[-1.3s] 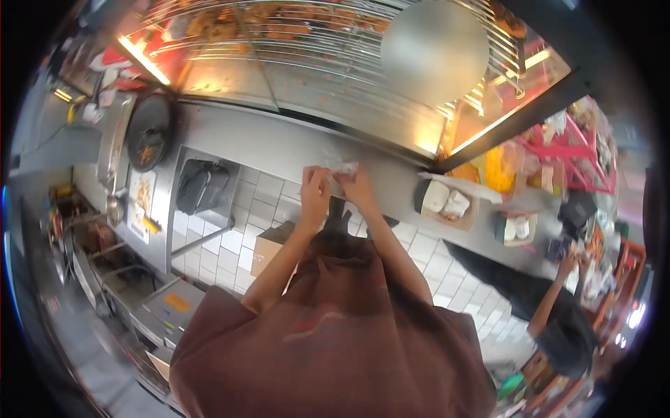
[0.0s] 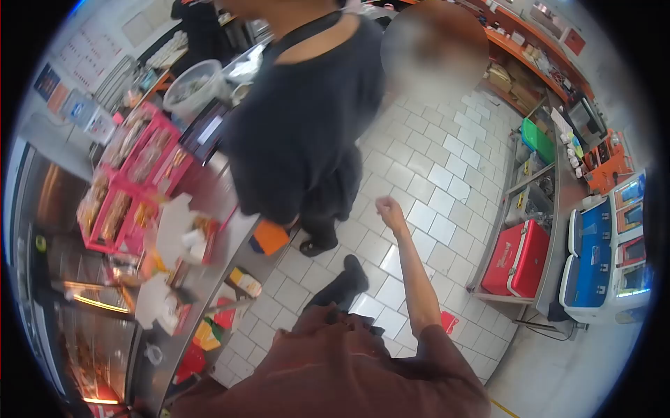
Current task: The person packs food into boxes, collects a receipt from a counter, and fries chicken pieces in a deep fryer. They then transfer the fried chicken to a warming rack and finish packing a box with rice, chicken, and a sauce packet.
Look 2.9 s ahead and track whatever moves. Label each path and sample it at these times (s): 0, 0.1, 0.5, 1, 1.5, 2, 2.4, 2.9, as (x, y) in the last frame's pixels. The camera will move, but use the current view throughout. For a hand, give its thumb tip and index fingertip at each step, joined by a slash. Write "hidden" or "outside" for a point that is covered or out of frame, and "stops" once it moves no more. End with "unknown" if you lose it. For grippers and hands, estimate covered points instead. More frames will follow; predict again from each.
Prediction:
orange sauce packet: hidden hidden hidden hidden (302, 31) (351, 2) (395, 33) (314, 313)
left hand: (304, 321)/(304, 324) (319, 310)/(318, 312) (328, 270)/(326, 271) (424, 220)/(422, 224) (454, 197)/(452, 202) (451, 227)/(448, 230) (482, 256)/(479, 258) (470, 245)/(467, 248)
right hand: (378, 203)/(378, 201) (385, 162)/(384, 163) (367, 61)/(365, 64) (312, 56)/(311, 56) (306, 29)/(305, 32) outside (400, 20)/(389, 20) (309, 310)/(305, 312)

